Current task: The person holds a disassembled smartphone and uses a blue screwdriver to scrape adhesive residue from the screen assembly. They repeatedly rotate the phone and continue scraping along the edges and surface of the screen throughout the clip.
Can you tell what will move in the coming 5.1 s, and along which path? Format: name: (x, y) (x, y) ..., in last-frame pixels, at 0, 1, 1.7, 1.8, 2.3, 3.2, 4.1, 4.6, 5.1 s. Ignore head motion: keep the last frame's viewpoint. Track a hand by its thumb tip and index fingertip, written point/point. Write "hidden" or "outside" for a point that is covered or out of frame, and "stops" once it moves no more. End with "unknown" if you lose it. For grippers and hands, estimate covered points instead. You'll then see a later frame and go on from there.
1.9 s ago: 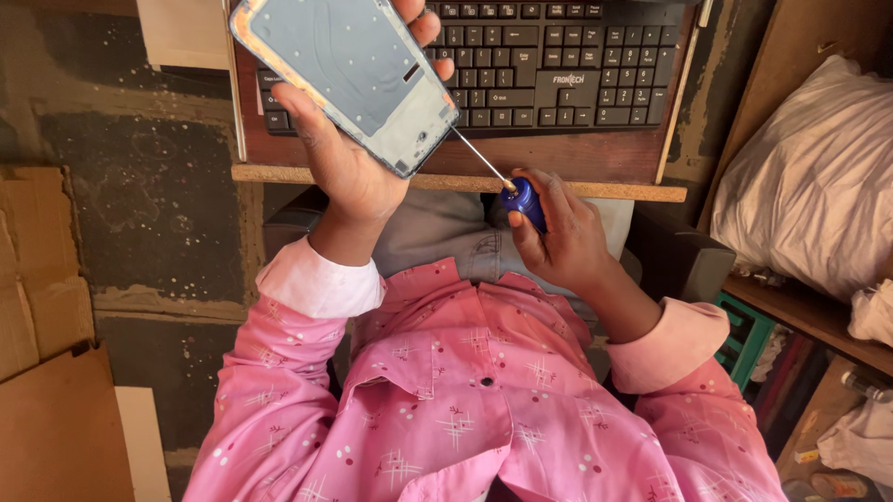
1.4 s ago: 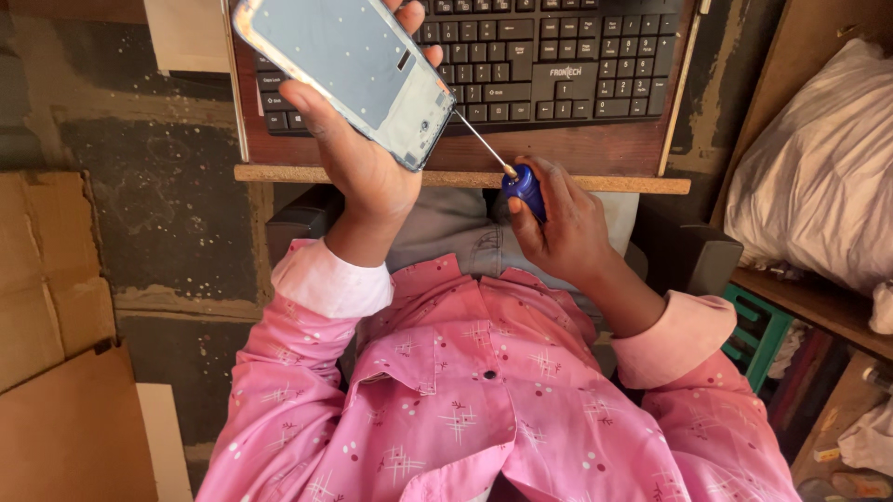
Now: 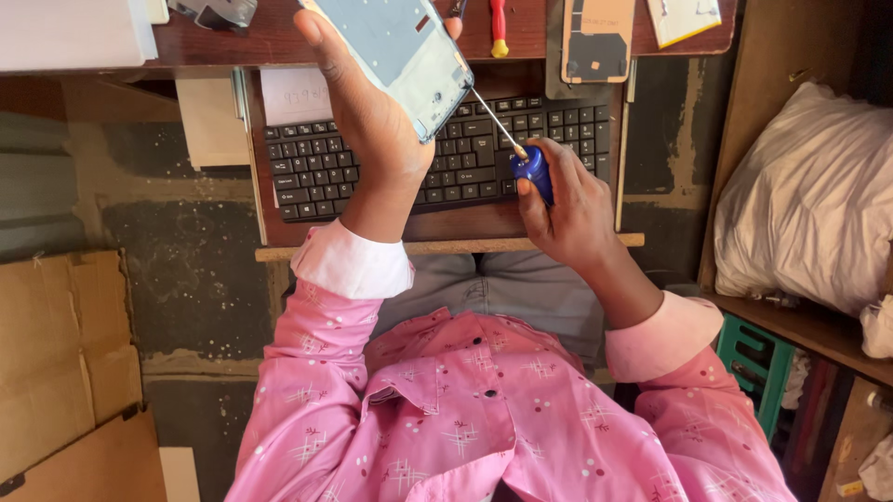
disassembled smartphone frame: (391, 42) (375, 23) (338, 20) (325, 22) (340, 50) outside stops
blue-handled screwdriver: (527, 166) (512, 183) (473, 251) (510, 225) (517, 192) (545, 154) (521, 167) (543, 155) (537, 155)
left hand: (298, 43)/outside (281, 33)/outside (256, 47)/outside (216, 39)/outside (231, 67)/outside outside (504, 43)/(513, 42) (530, 42)/(542, 49) (513, 47)/(506, 36)
right hand: (523, 178)/(534, 141) (513, 194)/(508, 171) (490, 251)/(470, 234) (523, 225)/(496, 206) (512, 205)/(515, 171) (543, 160)/(540, 135) (527, 174)/(513, 153) (540, 168)/(541, 144) (524, 169)/(552, 129)

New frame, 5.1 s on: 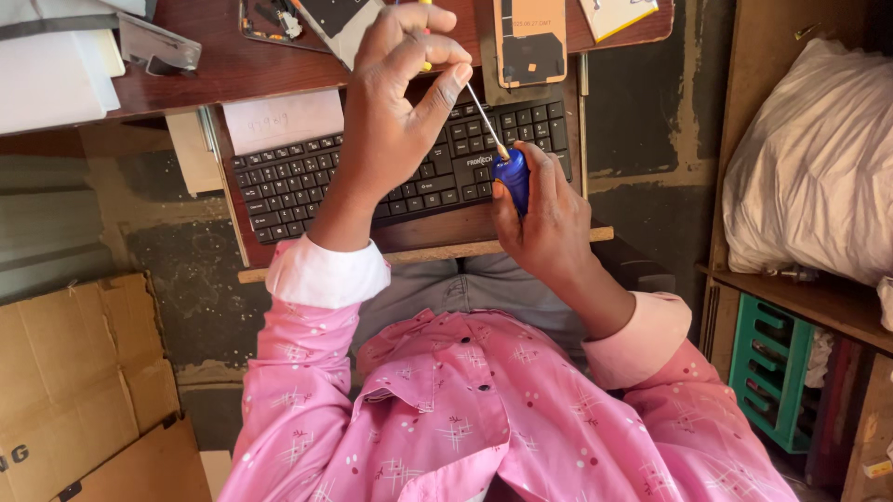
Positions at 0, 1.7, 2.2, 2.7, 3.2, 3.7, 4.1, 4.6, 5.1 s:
blue-handled screwdriver: (509, 169) (503, 201) (498, 208) (492, 211) (503, 252) (535, 305) (525, 300) (523, 303) (572, 299)
left hand: (466, 69)/(457, 60) outside/(235, 17) unknown
right hand: (498, 183)/(521, 141) (495, 212)/(504, 181) (491, 217)/(498, 187) (485, 224)/(491, 189) (492, 278)/(501, 223) (550, 319)/(529, 272) (530, 327)/(525, 269) (521, 329)/(522, 279) (592, 308)/(596, 255)

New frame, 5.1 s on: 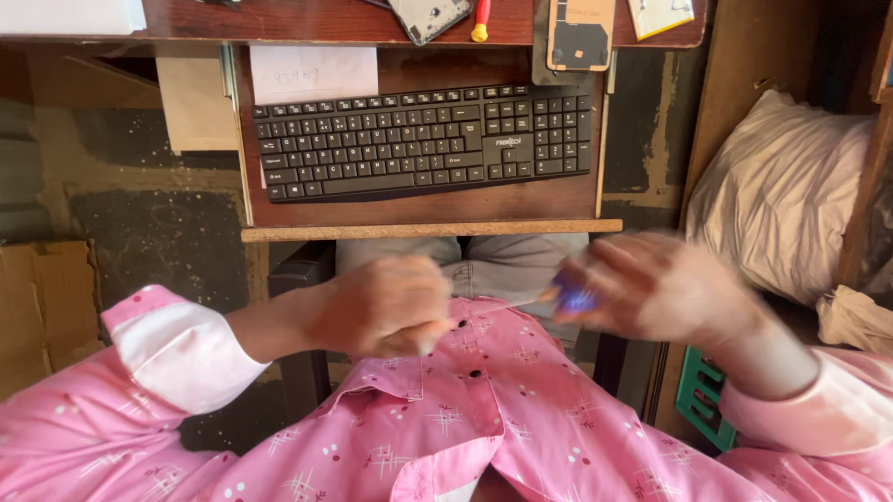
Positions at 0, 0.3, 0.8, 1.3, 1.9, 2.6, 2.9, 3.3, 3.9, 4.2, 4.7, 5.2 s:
disassembled smartphone frame: (426, 11) (426, 11) (426, 11) (393, 34) (376, 7) (474, 142) (430, 214) (331, 255) (325, 229) (204, 182) (255, 38) (289, 48)
blue-handled screwdriver: (569, 293) (669, 223) (573, 227) (542, 251) (531, 241) (568, 169) (548, 210) (513, 228) (549, 250) (532, 199) (513, 181) (505, 184)
left hand: (434, 328)/(417, 314) (151, 217)/(158, 230) (199, 155)/(206, 152) (375, 35)/(402, 85) outside/(376, 25) (466, 210)/(466, 201) (353, 195)/(447, 161) (288, 199)/(380, 160) (303, 180)/(433, 119) (215, 127)/(403, 54) (254, 70)/(391, 36) (283, 69)/(407, 34)
right hand: (587, 301)/(594, 251) (642, 240)/(677, 194) (555, 242)/(572, 212) (533, 262)/(532, 240) (526, 248)/(520, 229) (525, 192)/(549, 154) (504, 235)/(528, 194) (492, 234)/(512, 215) (537, 262)/(552, 227) (516, 222)/(539, 165) (502, 191)/(522, 143) (496, 198)/(512, 152)

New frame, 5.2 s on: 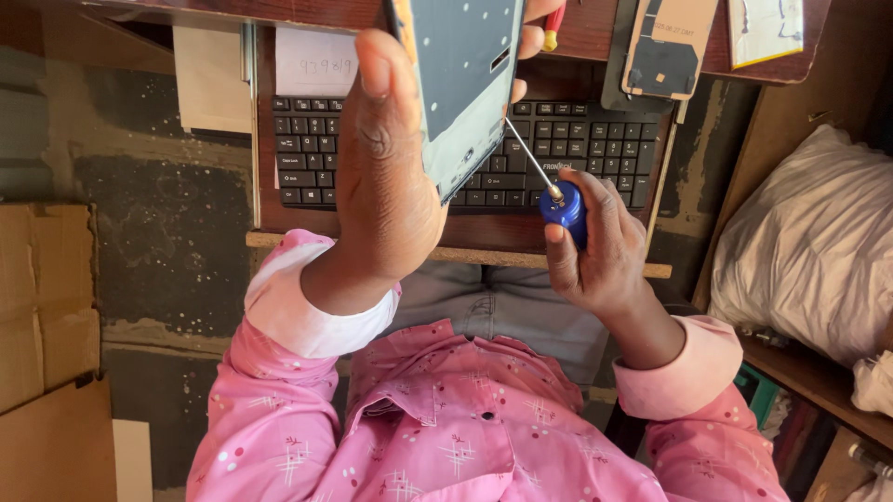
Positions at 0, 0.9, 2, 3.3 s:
disassembled smartphone frame: (463, 72) (464, 74) (478, 68) (403, 151)
blue-handled screwdriver: (561, 204) (554, 205) (547, 209) (539, 235)
left hand: (365, 62)/(502, 30) (370, 76)/(476, 40) (416, 130)/(477, 50) (397, 270)/(432, 49)
right hand: (550, 218)/(574, 169) (544, 225)/(567, 174) (540, 224)/(559, 176) (539, 256)/(535, 211)

